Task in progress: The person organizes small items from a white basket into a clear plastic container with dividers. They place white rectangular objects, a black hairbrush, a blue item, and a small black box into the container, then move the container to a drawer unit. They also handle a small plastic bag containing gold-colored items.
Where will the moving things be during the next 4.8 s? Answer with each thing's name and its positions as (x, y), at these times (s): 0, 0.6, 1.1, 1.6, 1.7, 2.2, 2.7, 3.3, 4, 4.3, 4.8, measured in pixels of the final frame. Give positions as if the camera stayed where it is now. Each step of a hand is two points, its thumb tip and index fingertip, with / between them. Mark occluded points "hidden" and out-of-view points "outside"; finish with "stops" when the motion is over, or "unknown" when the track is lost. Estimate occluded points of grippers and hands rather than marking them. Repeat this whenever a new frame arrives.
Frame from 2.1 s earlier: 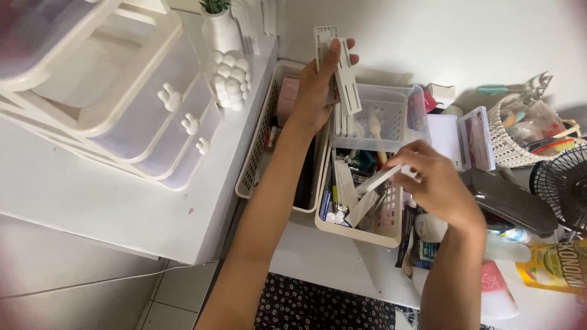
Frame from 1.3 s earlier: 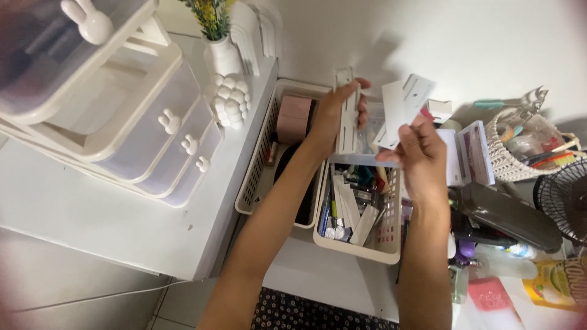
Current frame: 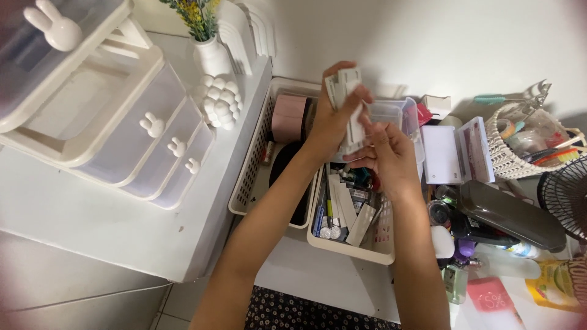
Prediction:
stack of white plastic brackets: (347, 110) (312, 94) (331, 103) (333, 105) (332, 106) (352, 115) (351, 111) (344, 117) (351, 116) stops
bunch of flat white plastic strips: (349, 210) (346, 210) (355, 224) (362, 202) (384, 166) (366, 123) hidden hidden hidden hidden hidden
left hand: (363, 90)/(356, 66) (304, 61)/(304, 55) (333, 77)/(341, 65) (337, 74)/(343, 64) (336, 73)/(342, 65) (378, 113)/(363, 78) (374, 103)/(357, 75) (344, 83)/(338, 73) (371, 105)/(355, 77) (375, 108)/(361, 82) (372, 103)/(358, 80)
right hand: (374, 125)/(359, 131) (346, 213)/(328, 173) (380, 215)/(362, 206) (377, 201)/(367, 202) (403, 181)/(397, 181) (372, 132)/(372, 128) (361, 132)/(370, 133) (343, 158)/(361, 123) (362, 137)/(368, 127) (365, 138)/(372, 130) (364, 143)/(374, 135)

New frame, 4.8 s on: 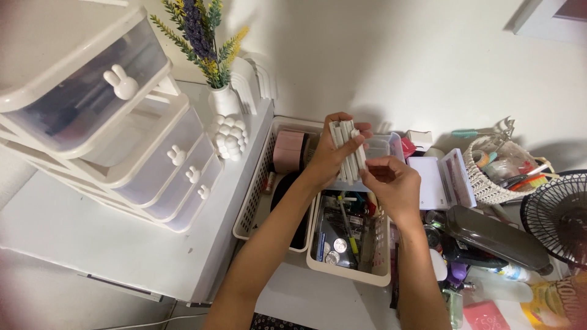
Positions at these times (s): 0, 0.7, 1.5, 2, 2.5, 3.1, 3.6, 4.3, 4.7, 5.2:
stack of white plastic brackets: (349, 150) (362, 144) (343, 161) (342, 159) (344, 158) (347, 161) (348, 163) (350, 166) stops
left hand: (363, 137)/(350, 118) (363, 134)/(343, 106) (350, 135)/(351, 136) (342, 140)/(348, 133) (341, 142)/(338, 137) (350, 154)/(344, 140) (358, 160)/(346, 144) (357, 160)/(347, 144) (354, 158)/(344, 144) (352, 160)/(344, 147)
right hand: (359, 172)/(367, 164) (359, 163)/(372, 149) (350, 162)/(354, 158) (347, 178)/(356, 147) (350, 171)/(353, 148) (350, 159)/(360, 148) (373, 150)/(369, 142) (366, 146)/(367, 141) (351, 170)/(363, 158) (362, 173)/(363, 158)

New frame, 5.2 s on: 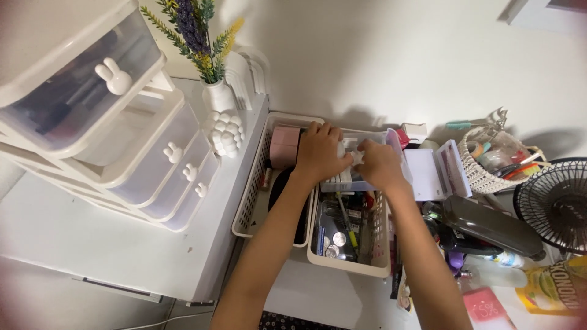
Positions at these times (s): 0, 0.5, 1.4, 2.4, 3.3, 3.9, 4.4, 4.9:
stack of white plastic brackets: (343, 165) (345, 176) (337, 163) (342, 167) (345, 162) (349, 152) stops
left hand: (347, 155)/(339, 142) (353, 160)/(347, 143) (332, 137)/(324, 131) (337, 138)/(334, 141) (356, 147)/(343, 133) (348, 161)/(361, 151) (351, 163)/(361, 163) (359, 163)/(354, 157)
right hand: (357, 168)/(358, 152) (363, 144)/(358, 140) (369, 141)/(370, 133) (361, 139)/(358, 138) (361, 140)/(356, 137) (350, 194)/(350, 193) (346, 213)/(358, 221) (344, 212)/(356, 220)

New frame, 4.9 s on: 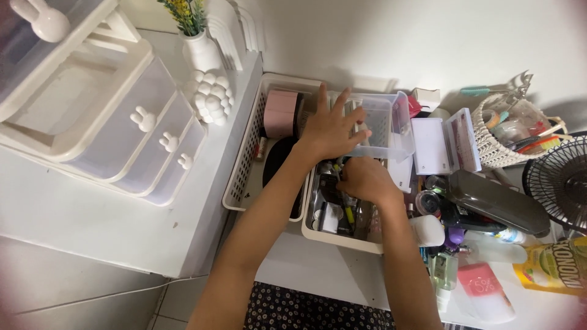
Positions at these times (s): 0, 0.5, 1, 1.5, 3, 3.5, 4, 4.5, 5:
clear plastic drawer container: (368, 126) (365, 124) (363, 123) (362, 113) stops
left hand: (363, 133)/(357, 126) (346, 132)/(343, 125) (347, 126)/(348, 125) (342, 119)/(342, 114) (346, 122)/(343, 121) stops
right hand: (343, 185)/(356, 193) (334, 176)/(331, 176) (366, 169)/(365, 166) (383, 164)/(378, 149) (320, 185)/(325, 165) (312, 182)/(324, 166) (331, 165)/(341, 143) (336, 171)/(334, 153) (338, 169)/(332, 161)

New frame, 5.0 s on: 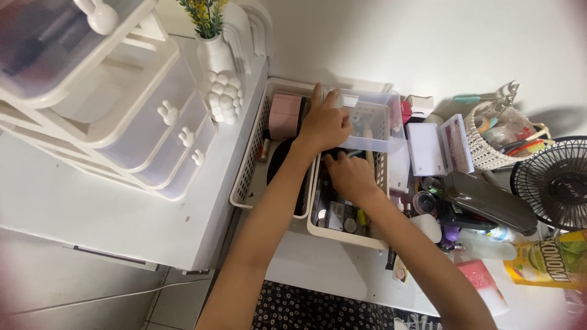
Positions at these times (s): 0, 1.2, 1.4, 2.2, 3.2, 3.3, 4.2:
clear plastic drawer container: (362, 120) (358, 109) (358, 108) (359, 109) (360, 109) (360, 110) (354, 130)
black clipper comb attachment: hidden hidden hidden hidden (346, 148) (359, 150) (381, 129)
black clipper comb attachment: hidden hidden hidden hidden (335, 148) (341, 148) (365, 120)
left hand: (344, 125)/(344, 124) (344, 115)/(344, 110) (344, 115)/(344, 110) (345, 115)/(344, 111) (342, 119)/(343, 116) (343, 122)/(343, 120) (364, 106)/(367, 101)
right hand: (337, 170)/(331, 162) (342, 167)/(328, 154) (346, 163)/(331, 154) (344, 157)/(342, 151) (351, 149)/(343, 142) (348, 150)/(347, 143) (381, 116)/(394, 110)

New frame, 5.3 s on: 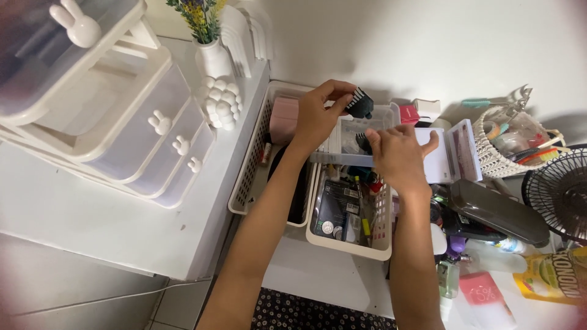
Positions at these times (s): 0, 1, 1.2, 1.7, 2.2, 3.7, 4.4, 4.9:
black clipper comb attachment: (364, 142) (351, 145) stops
black clipper comb attachment: (360, 104) (358, 121) (351, 133) stops
blue lighter: hidden hidden hidden hidden hidden (387, 118) (384, 121) (382, 134)
red lighter: (376, 186) (376, 186) (376, 186) (376, 186) (376, 186) (380, 123) (369, 137) (369, 137)
left hand: (351, 95)/(356, 85) (339, 98)/(344, 93) (341, 101)/(344, 100) (341, 107)/(341, 104) (340, 107)/(337, 99) (329, 107)/(323, 97) stops
right hand: (368, 130)/(374, 146) (364, 126)/(364, 120) (345, 138)/(345, 133) (361, 135)/(356, 126) (369, 170)/(362, 165) (385, 136)/(396, 126) (389, 136)/(394, 131) (404, 143)/(404, 143)

